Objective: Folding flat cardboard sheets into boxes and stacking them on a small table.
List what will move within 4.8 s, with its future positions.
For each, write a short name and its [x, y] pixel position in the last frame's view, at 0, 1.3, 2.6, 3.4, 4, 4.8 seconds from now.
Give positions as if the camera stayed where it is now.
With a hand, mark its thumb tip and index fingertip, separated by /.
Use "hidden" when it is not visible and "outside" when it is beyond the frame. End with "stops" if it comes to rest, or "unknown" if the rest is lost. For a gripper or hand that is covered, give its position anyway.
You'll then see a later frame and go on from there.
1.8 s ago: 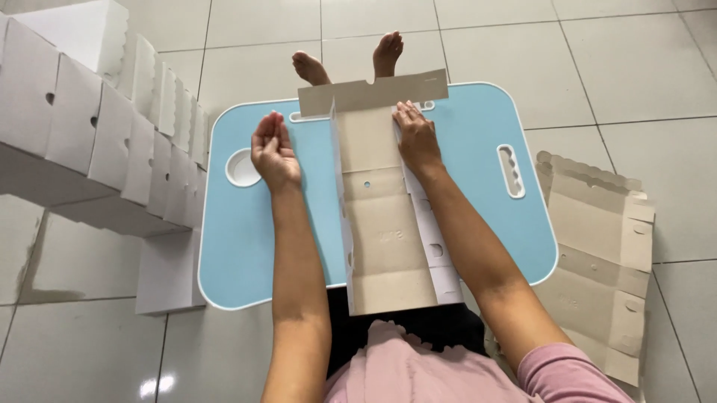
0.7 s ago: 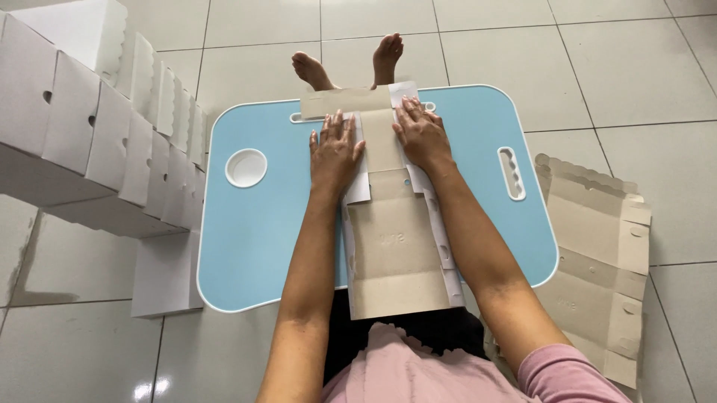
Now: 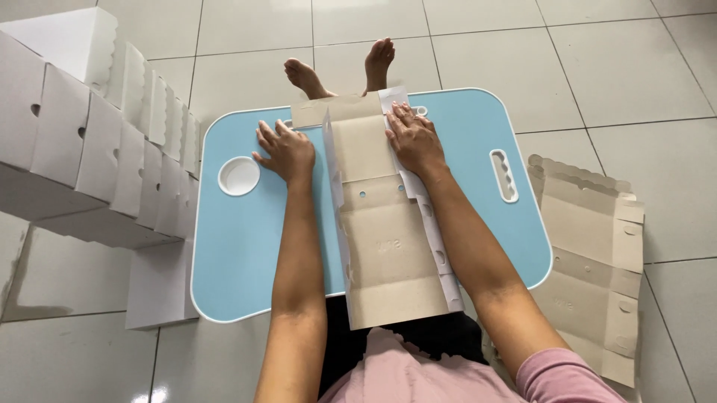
white and tan folding cardboard box: [381, 206] [386, 204] [385, 202] [385, 200] [376, 195] [366, 190]
left hand: [296, 135]/[278, 122] [343, 286]/[325, 239] [362, 309]/[365, 295] [337, 277]/[329, 304] [437, 294]/[419, 288] [414, 277]/[414, 268]
right hand: [386, 131]/[387, 113] [471, 278]/[467, 229] [444, 304]/[435, 288] [447, 261]/[459, 270] [423, 257]/[432, 265] [423, 268]/[420, 255]

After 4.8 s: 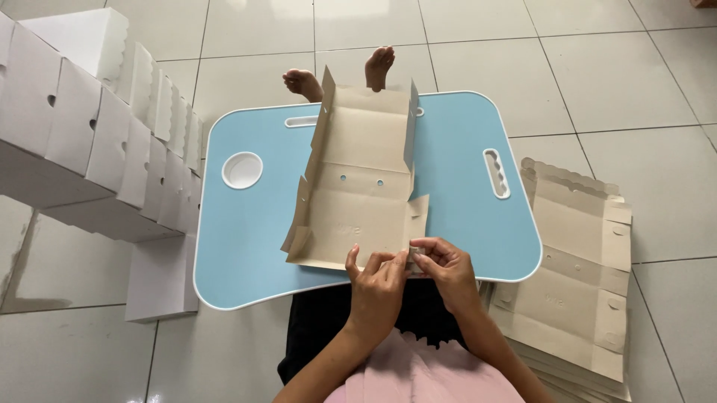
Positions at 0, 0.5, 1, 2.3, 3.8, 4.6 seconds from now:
white and tan folding cardboard box: [361, 181] [362, 179] [364, 180] [396, 179] [378, 175] [358, 158]
left hand: [405, 264]/[405, 254] [397, 267]/[409, 247] [411, 272]/[423, 240] [380, 263]/[363, 234] [431, 140]/[420, 131] [390, 129]/[396, 125]
right hand: [414, 256]/[412, 245] [421, 248]/[430, 226] [417, 250]/[405, 239] [395, 266]/[389, 254] [431, 177]/[444, 197] [418, 156]/[417, 171]

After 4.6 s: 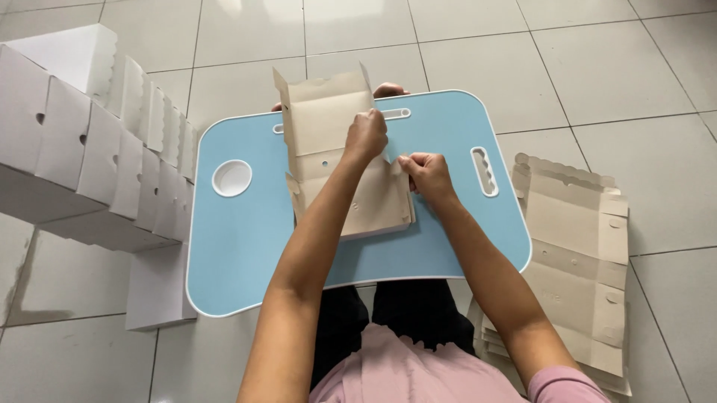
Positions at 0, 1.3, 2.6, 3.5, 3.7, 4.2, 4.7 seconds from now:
white and tan folding cardboard box: [345, 162] [347, 155] [356, 146] [349, 147] stops
left hand: [375, 132]/[381, 129] [389, 167]/[393, 157] [304, 173]/[297, 153] [300, 157]/[294, 163] [298, 157]/[294, 165] [301, 163]/[293, 173] [300, 162]/[293, 173]
right hand: [403, 159]/[402, 173] [404, 148]/[405, 163] [330, 164]/[321, 154] [318, 168]/[313, 162] stops

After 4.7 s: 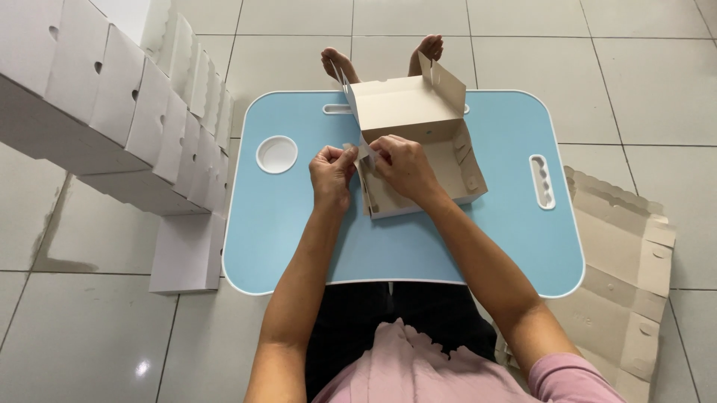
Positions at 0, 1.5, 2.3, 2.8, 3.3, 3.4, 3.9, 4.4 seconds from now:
white and tan folding cardboard box: [412, 138] [403, 146] [427, 151] [406, 156] [404, 134] [403, 134] [395, 137] [389, 140]
left hand: [357, 147]/[348, 157] [339, 109]/[337, 117] [372, 124]/[365, 105] [507, 174]/[472, 140] [439, 120]/[454, 112] [439, 132]/[457, 120] [438, 150]/[451, 140] [439, 153]/[441, 150]
right hand: [379, 155]/[371, 151] [453, 142]/[451, 113] [461, 133]/[499, 117] [433, 167]/[465, 141] [457, 154]/[460, 132] [468, 144]/[467, 133] [467, 142]/[462, 137] [462, 145]/[455, 141]

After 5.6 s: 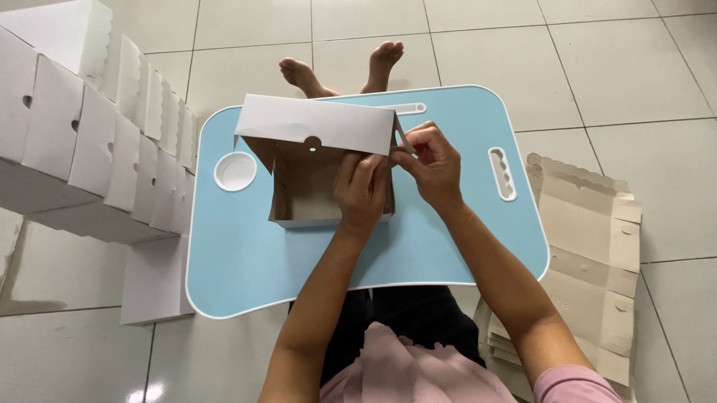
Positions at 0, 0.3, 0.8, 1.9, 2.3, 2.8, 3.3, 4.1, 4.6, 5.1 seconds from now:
white and tan folding cardboard box: [325, 159] [325, 160] [323, 160] [389, 162] [371, 152] [369, 147] [370, 147] [387, 155] [374, 167] [385, 161]
left hand: [383, 155]/[383, 157] [386, 154]/[385, 154] [385, 158]/[387, 152] [354, 176]/[314, 136] [330, 163]/[329, 156] [311, 159]/[309, 151] [317, 156]/[308, 156] [344, 175]/[320, 167] [316, 168]/[272, 123] [308, 137]/[296, 105]
right hand: [392, 153]/[398, 146] [390, 153]/[396, 146] [390, 158]/[392, 151] [341, 174]/[353, 167] [354, 100]/[355, 111] [323, 154]/[327, 148] [326, 161]/[328, 152] [351, 160]/[342, 154] [435, 193]/[430, 185] [422, 151]/[424, 127]

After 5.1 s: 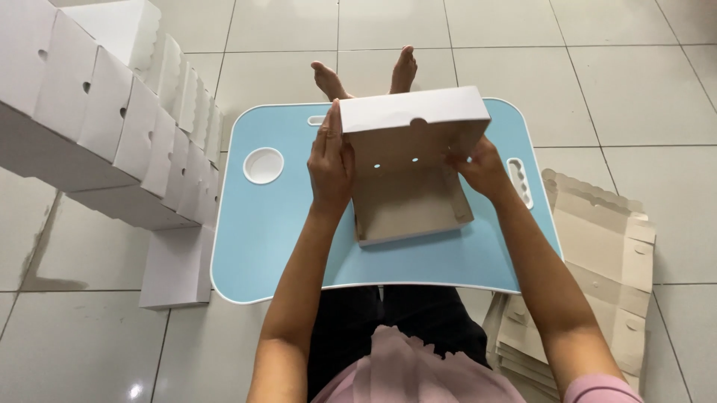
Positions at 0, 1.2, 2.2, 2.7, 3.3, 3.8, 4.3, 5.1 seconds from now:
white and tan folding cardboard box: [411, 165] [396, 170] [392, 170] [392, 169] [400, 174] [391, 177] [388, 176] [388, 172]
left hand: [343, 137]/[336, 106] [335, 158]/[345, 130] [342, 229]/[334, 204] [335, 221]/[326, 194] [342, 175]/[340, 175] [334, 198]/[331, 200] [316, 219]/[310, 192] [334, 234]/[320, 205]
right hand: [445, 159]/[449, 136] [448, 152]/[436, 126] [376, 210]/[365, 182] [383, 205]/[366, 186] [385, 197]/[379, 160] [378, 214]/[366, 190] [382, 211]/[363, 197] [382, 213]/[371, 186]

